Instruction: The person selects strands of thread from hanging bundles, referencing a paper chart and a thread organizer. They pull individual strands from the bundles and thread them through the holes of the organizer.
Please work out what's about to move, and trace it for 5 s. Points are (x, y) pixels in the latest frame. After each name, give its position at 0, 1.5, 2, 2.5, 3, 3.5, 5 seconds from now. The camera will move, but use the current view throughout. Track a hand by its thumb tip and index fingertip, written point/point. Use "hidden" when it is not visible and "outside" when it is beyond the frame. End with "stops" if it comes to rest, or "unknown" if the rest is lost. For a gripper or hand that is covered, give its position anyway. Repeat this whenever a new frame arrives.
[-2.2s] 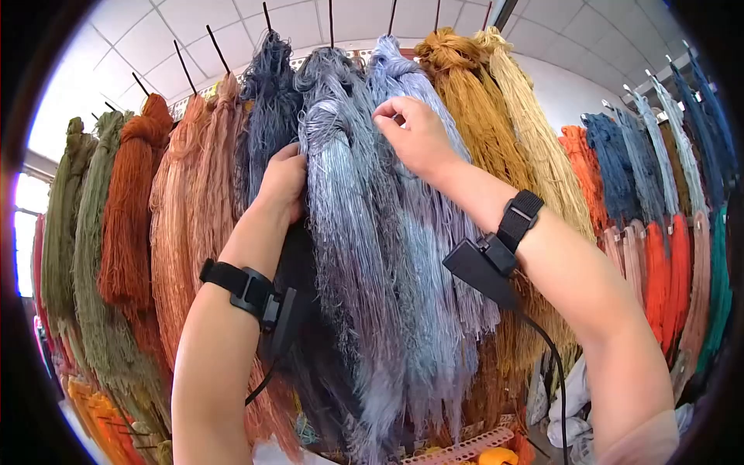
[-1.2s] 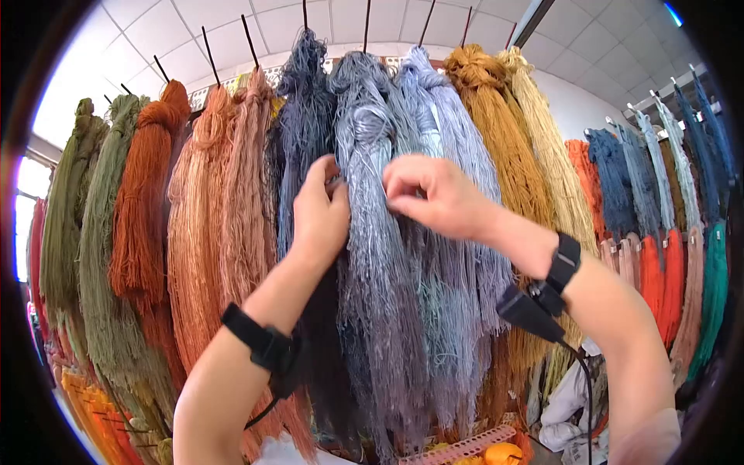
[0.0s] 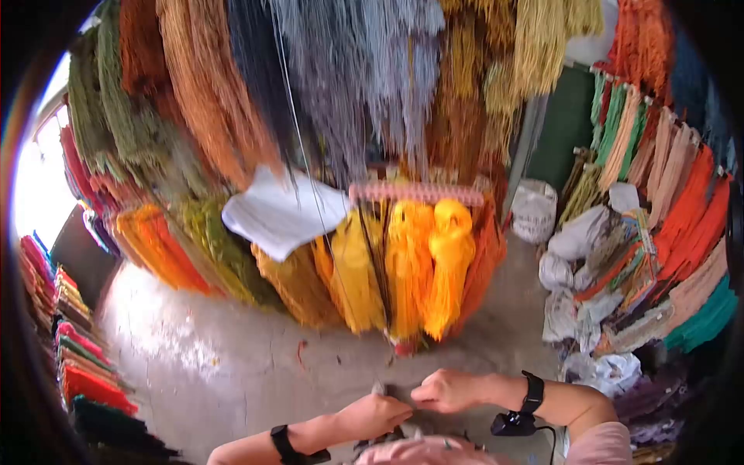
pink thread organizer: (416, 193) (416, 193) (416, 193) (408, 192) (430, 202) stops
light blue thread strand: (305, 163) (455, 265) (422, 215) (421, 203) (438, 208) stops
left hand: (404, 419)/(406, 416) (439, 270)/(441, 266) (414, 218)/(413, 214) (420, 217)/(418, 210) (429, 220)/(428, 215) (416, 212)/(421, 210) (437, 211)/(438, 209)
right hand: (421, 407)/(427, 399) (477, 267)/(463, 265) (440, 222)/(433, 212) (425, 194)/(426, 194) (449, 202)/(451, 203) (424, 193)/(425, 190) (445, 200)/(448, 198)

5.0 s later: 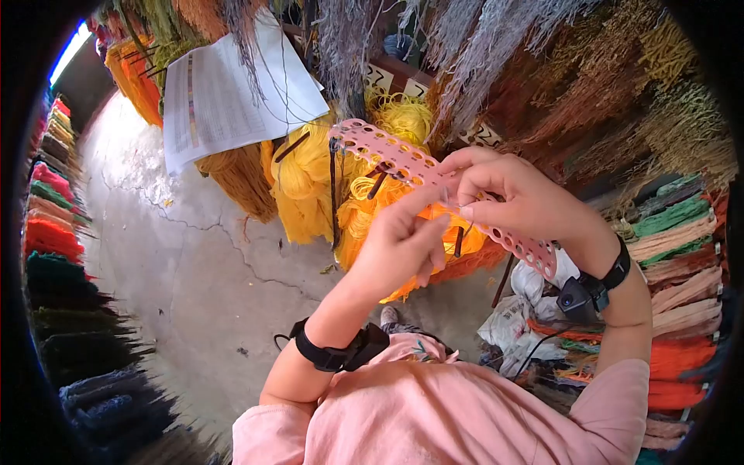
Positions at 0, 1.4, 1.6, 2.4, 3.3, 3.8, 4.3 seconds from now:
pink thread organizer: (444, 186) (473, 364) (548, 385) (600, 354) (626, 223) (626, 249) (610, 214)
paper color chart: (238, 95) (172, 128) (237, 336) (594, 300) (603, 196) (599, 221) (598, 215)
left hand: (446, 221)/(452, 211) (116, 143)/(129, 130) (160, 308)/(151, 253) (596, 297)/(597, 288) (615, 203)/(610, 198) (610, 224)/(607, 220) (600, 218)/(593, 217)
right hand: (471, 214)/(478, 211) (512, 404)/(522, 375) (548, 420)/(563, 378) (619, 336)/(609, 325) (619, 207)/(615, 205) (619, 223)/(616, 220) (615, 214)/(612, 212)

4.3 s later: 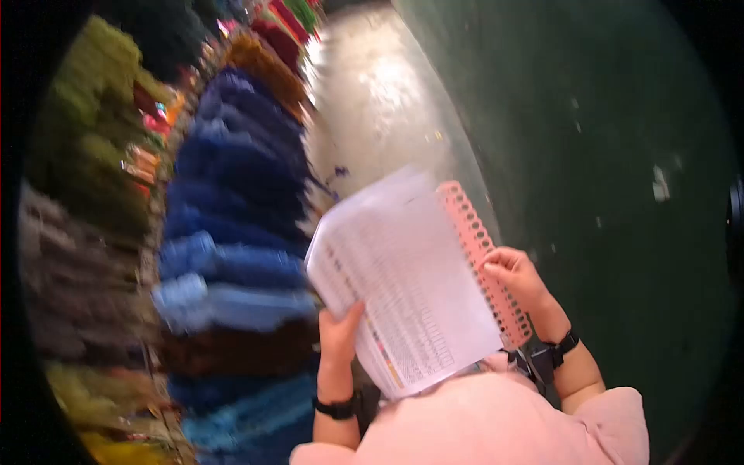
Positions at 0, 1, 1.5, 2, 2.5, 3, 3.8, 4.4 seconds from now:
pink thread organizer: (484, 265) (439, 9) outside outside outside outside outside outside
paper color chart: (405, 285) (382, 10) (341, 0) outside outside outside stops
left hand: (358, 304)/(358, 298) outside/(366, 0) outside outside outside outside stops
right hand: (487, 268)/(481, 265) outside outside outside outside outside outside outside

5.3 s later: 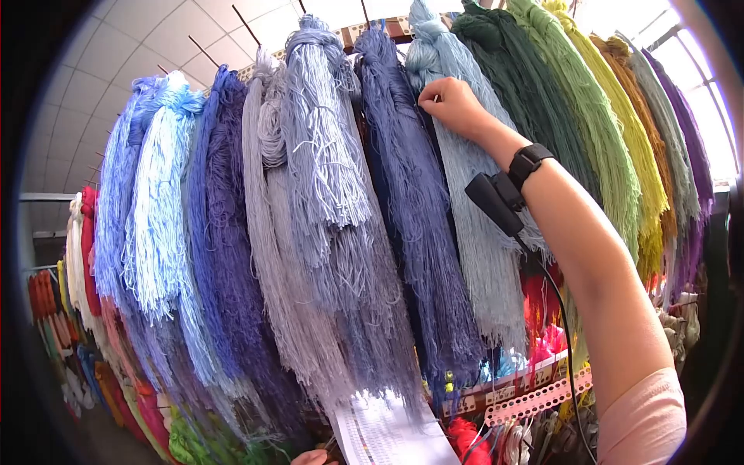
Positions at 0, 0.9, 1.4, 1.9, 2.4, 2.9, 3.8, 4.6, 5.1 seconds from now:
dark blue thread strand: (417, 107) (406, 119) (493, 208) (589, 355) (623, 456) outside outside (538, 408) (544, 414)
left hand: (322, 456)/(324, 454) outside unknown

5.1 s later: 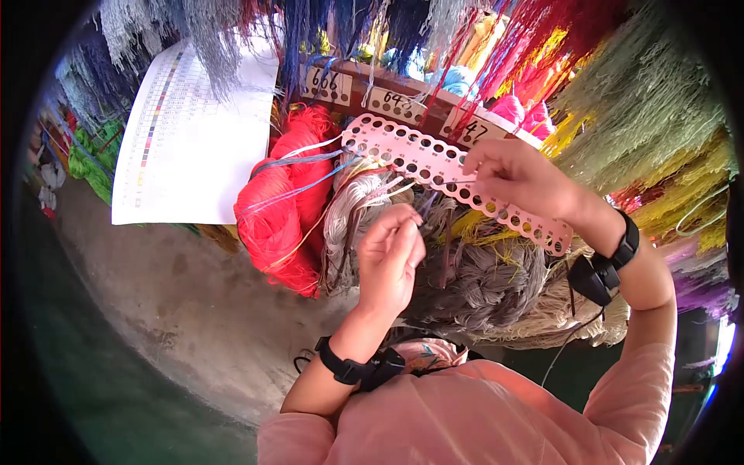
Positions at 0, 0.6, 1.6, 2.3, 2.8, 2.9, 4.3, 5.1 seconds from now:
pink thread organizer: (456, 177) (426, 164) (442, 173) (462, 180) stops
paper color chart: (195, 134) (195, 134) (195, 134) (181, 126) (177, 116) (165, 139) stops
dark blue thread strand: (430, 205) (402, 228) hidden hidden hidden hidden hidden hidden
left hand: (410, 226)/(417, 211) (373, 267)/(376, 272) (105, 120)/(114, 109) (136, 101)/(143, 88) (121, 127)/(131, 104) (113, 136)/(118, 110) unknown
right hand: (483, 189)/(475, 178) (488, 217)/(480, 197) (483, 222)/(471, 172) unknown

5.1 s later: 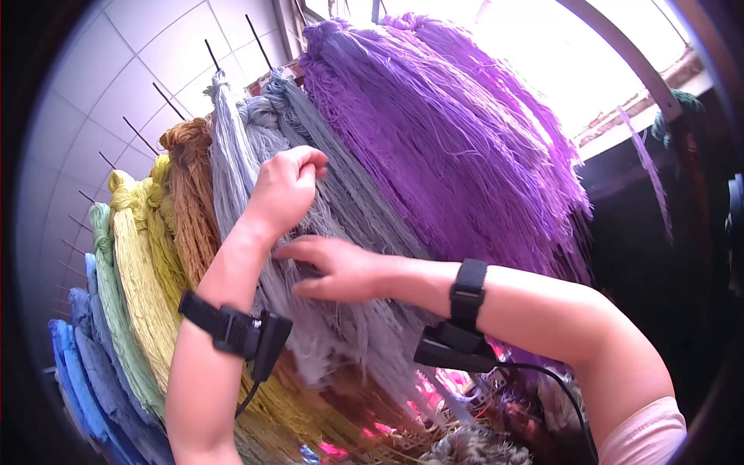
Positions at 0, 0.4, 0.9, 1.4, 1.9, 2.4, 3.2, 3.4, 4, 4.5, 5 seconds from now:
gray-blue thread strand: hidden hidden hidden (311, 129) (318, 142) (291, 160) (265, 160) (266, 160) (354, 258) hidden hidden
left hand: (308, 166)/(318, 162) (317, 164)/(316, 162) (330, 132)/(329, 128) (311, 132)/(307, 133) (317, 149)/(315, 152) (293, 176)/(294, 182) (265, 179)/(267, 183) (269, 181)/(271, 186) (350, 288)/(339, 239) unknown
right hand: (303, 282)/(284, 251) (342, 154)/(331, 145) (373, 152)/(365, 149) (375, 148)/(363, 141) (376, 157)/(361, 148) (372, 151)/(362, 142) (310, 118)/(306, 116) (309, 124)/(309, 121) (377, 257)/(382, 253) unknown

